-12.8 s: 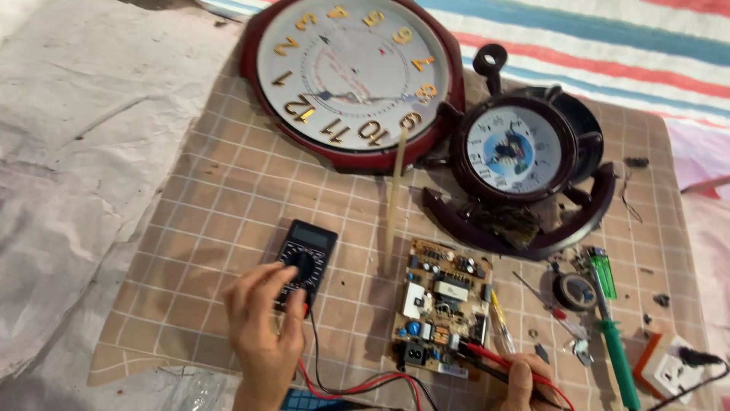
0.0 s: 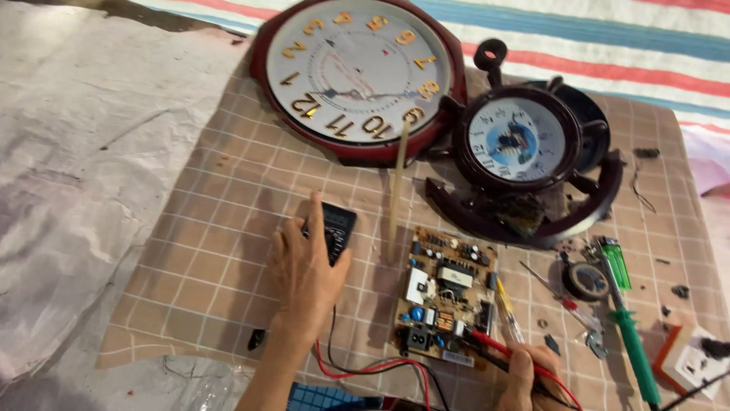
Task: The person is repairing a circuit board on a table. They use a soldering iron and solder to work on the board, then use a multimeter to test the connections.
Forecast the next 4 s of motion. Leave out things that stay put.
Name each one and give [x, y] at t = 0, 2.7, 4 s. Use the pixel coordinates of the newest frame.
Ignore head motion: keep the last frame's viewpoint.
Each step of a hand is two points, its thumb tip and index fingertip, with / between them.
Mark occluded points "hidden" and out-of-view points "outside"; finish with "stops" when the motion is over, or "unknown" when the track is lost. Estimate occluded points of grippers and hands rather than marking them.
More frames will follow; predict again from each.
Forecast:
black digital multimeter: [330, 240] [310, 264] [318, 273]
left hand: [347, 253]/[320, 194] [293, 261]/[292, 242] [303, 271]/[296, 248]

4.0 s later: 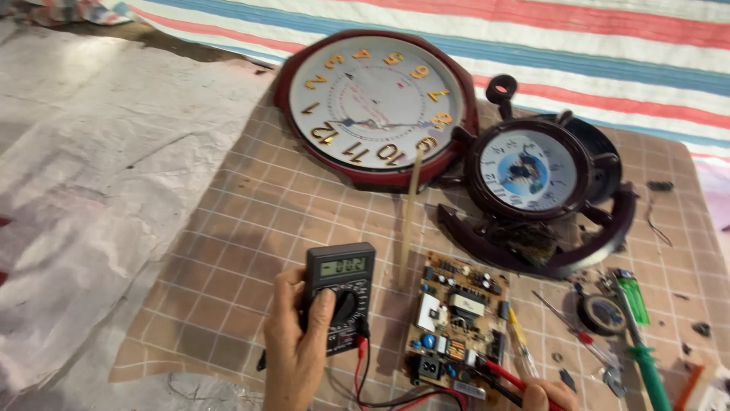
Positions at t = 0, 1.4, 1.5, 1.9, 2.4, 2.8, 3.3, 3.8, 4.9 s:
black digital multimeter: [339, 298] [348, 292] [350, 291] [351, 292] [351, 296] [356, 296] [349, 286] [325, 270] [320, 267]
left hand: [325, 295]/[320, 273] [335, 284]/[329, 266] [336, 284]/[330, 266] [340, 286]/[334, 266] [341, 290]/[333, 268] [345, 288]/[339, 268] [340, 274]/[332, 253] [318, 254]/[312, 245] [381, 341]/[377, 320]

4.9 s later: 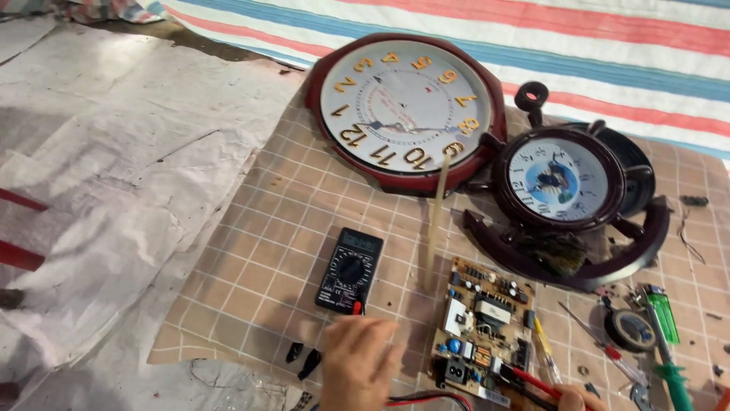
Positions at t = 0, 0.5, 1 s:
left hand: [401, 346]/[397, 326] [342, 311]/[340, 296] [454, 376]/[446, 342]

